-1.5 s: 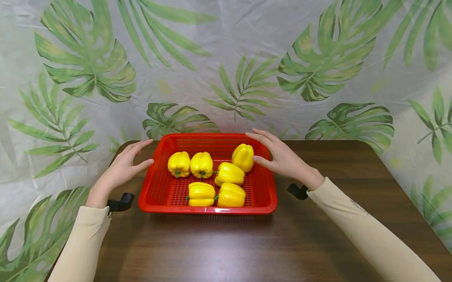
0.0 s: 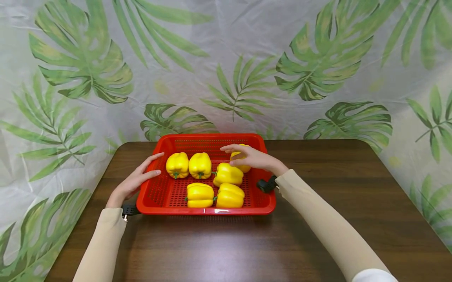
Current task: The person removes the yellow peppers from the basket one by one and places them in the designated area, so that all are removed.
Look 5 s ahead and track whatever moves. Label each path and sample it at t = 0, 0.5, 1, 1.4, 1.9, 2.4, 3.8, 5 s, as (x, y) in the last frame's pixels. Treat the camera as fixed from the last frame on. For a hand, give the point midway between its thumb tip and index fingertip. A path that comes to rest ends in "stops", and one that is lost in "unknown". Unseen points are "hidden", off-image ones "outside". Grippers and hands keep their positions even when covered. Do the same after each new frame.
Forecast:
yellow bell pepper: (229, 175) (229, 175) (226, 175) (225, 176) (226, 174) (227, 171) (243, 158) (269, 150)
right hand: (229, 157) (228, 166) (228, 171) (226, 172) (225, 169) (228, 165) (249, 149) (277, 141)

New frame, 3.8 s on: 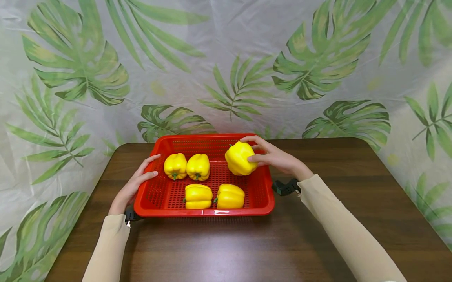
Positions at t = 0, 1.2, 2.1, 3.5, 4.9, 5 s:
yellow bell pepper: (241, 158) (267, 150) (283, 151) (283, 161) stops
right hand: (247, 150) (275, 141) (292, 144) (290, 154) (297, 147) (297, 146)

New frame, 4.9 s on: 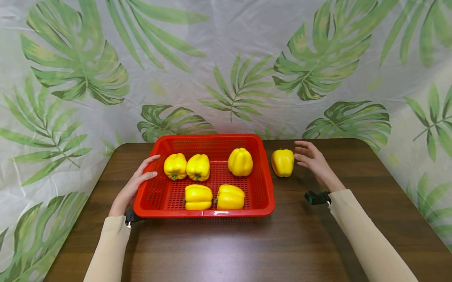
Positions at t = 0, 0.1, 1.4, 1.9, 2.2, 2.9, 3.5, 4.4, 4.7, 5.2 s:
yellow bell pepper: (230, 197) (230, 197) (230, 197) (230, 197) (230, 197) (230, 197) (229, 198) (228, 190) (229, 183) (231, 173)
right hand: (298, 148) (298, 146) (261, 145) (241, 158) (233, 166) (226, 181) (226, 192) (226, 182) (229, 175) (233, 163)

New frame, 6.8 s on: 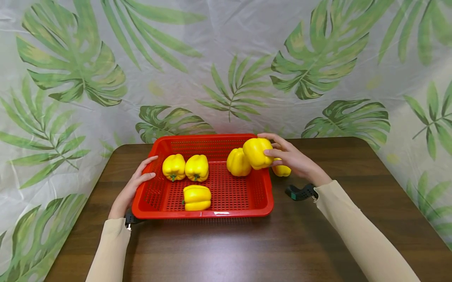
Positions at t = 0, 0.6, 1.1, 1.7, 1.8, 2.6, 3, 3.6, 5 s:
yellow bell pepper: (258, 153) (273, 150) (288, 148) (301, 150) (303, 150) (307, 157) (307, 161) stops
right hand: (264, 143) (279, 140) (295, 138) (308, 140) (310, 141) (313, 148) (313, 151) (311, 152) (317, 145)

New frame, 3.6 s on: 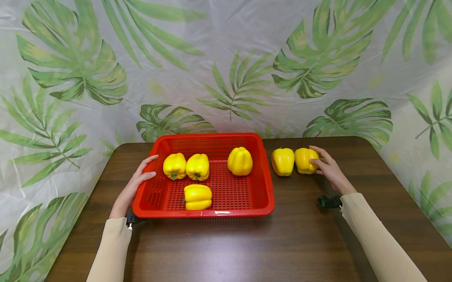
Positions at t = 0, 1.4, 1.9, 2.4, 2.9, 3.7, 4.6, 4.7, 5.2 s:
right hand: (312, 151) (318, 145) (300, 144) (281, 146) (263, 145) (230, 153) (204, 177) (202, 180) (198, 191)

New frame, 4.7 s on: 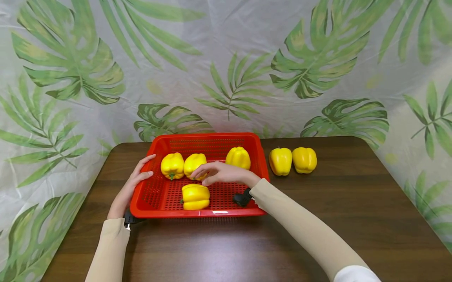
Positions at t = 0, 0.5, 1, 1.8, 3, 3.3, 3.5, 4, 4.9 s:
yellow bell pepper: (196, 197) (196, 197) (195, 197) (198, 196) (199, 178) (205, 173) (211, 169) (226, 162) (251, 153)
right hand: (200, 180) (196, 190) (196, 191) (198, 192) (203, 169) (210, 164) (215, 160) (232, 153) (258, 144)

